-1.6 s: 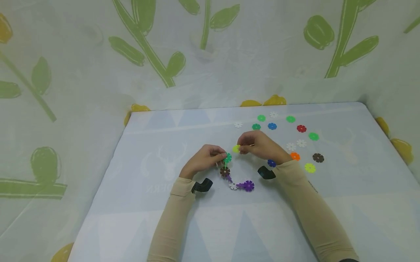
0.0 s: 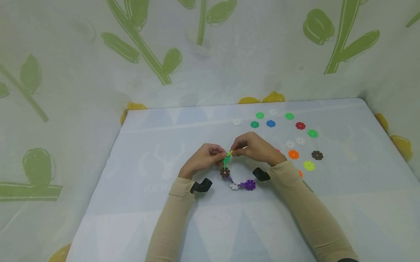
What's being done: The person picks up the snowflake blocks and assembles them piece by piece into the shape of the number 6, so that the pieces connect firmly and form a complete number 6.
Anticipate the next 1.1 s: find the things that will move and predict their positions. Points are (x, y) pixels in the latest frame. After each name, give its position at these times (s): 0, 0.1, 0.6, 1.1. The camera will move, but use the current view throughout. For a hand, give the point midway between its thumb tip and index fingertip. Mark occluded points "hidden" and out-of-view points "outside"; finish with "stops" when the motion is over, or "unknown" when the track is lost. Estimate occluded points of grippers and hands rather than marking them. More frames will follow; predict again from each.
right hand: (230, 155) (230, 155) (232, 150) (278, 119)

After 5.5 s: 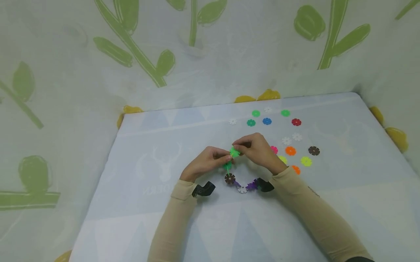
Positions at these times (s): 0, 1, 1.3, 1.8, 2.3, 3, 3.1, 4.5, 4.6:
multicolored snowflake block chain: (230, 179) (226, 183) (226, 184) (226, 185) (226, 187) stops
yellow snowflake block: (232, 159) (221, 163) (221, 163) (221, 163) (220, 165) (221, 167) stops
light green snowflake block: (235, 153) (225, 157) (224, 157) (223, 157) (222, 159) (223, 159) (223, 159) stops
pink snowflake block: (274, 150) (274, 150) (274, 150) (273, 151) (249, 143) (231, 152) (230, 153) (228, 157) (229, 157)
left hand: (231, 160) (223, 155) stops
right hand: (233, 148) (266, 135) (271, 145) (272, 152) (251, 144) (231, 153) (230, 155) (229, 158) (228, 158)

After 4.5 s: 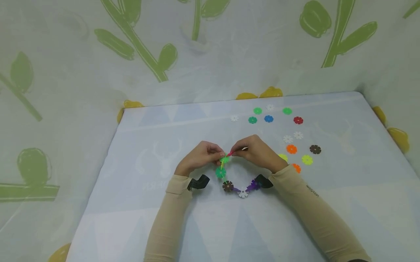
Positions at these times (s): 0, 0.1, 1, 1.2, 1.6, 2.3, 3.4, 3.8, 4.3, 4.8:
multicolored snowflake block chain: (228, 186) (228, 187) (226, 187) (226, 186) (229, 185) (233, 186) (236, 187) (236, 187) (238, 188) (239, 190)
yellow snowflake block: (222, 166) (222, 166) (218, 168) (218, 166) (218, 166) (222, 167) (224, 169) (224, 169) (226, 170) (225, 175)
white snowflake block: (299, 135) (299, 135) (299, 135) (299, 135) (298, 137) (272, 136) (237, 148) (236, 150) (236, 152) (233, 156)
right hand: (230, 156) (230, 156) (286, 121) (293, 126) (297, 137) (271, 132) (237, 148) (235, 149) (234, 150) (230, 152)

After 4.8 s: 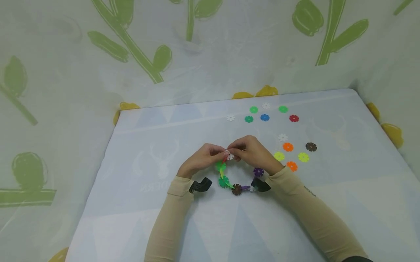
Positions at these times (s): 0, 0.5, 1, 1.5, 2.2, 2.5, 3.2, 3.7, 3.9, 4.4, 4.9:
multicolored snowflake block chain: (237, 189) (238, 188) (242, 180) (243, 180) (244, 181) (245, 181) (247, 182) stops
white snowflake block: (229, 156) (223, 153) (222, 150) (223, 150) (224, 151) (226, 151) (229, 152) (228, 154) (228, 155) (228, 155) (225, 157)
white snowflake block: (283, 138) (283, 138) (283, 138) (282, 138) (248, 137) (238, 144) (232, 148) stops
left hand: (228, 156) (221, 154) (219, 151) (220, 151) (222, 151) (224, 152) (225, 152) (225, 154) (225, 154) (226, 153) (229, 150)
right hand: (227, 152) (252, 131) (279, 129) (281, 138) (247, 139) (239, 145) (234, 150) (232, 153) (232, 153) (231, 153) (233, 149)

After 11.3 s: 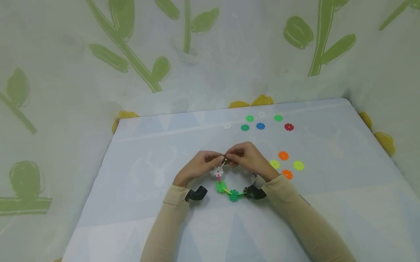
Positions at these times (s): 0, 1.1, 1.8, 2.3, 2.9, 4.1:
white snowflake block: (218, 172) (212, 178) stops
white snowflake block: (222, 164) (214, 170) stops
brown snowflake block: (225, 158) (217, 164) stops
orange snowflake block: (283, 156) (282, 154) (271, 149) (236, 140) (227, 150) (221, 159)
right hand: (224, 158) (281, 152) (271, 150) (238, 143) (229, 152) (224, 161)

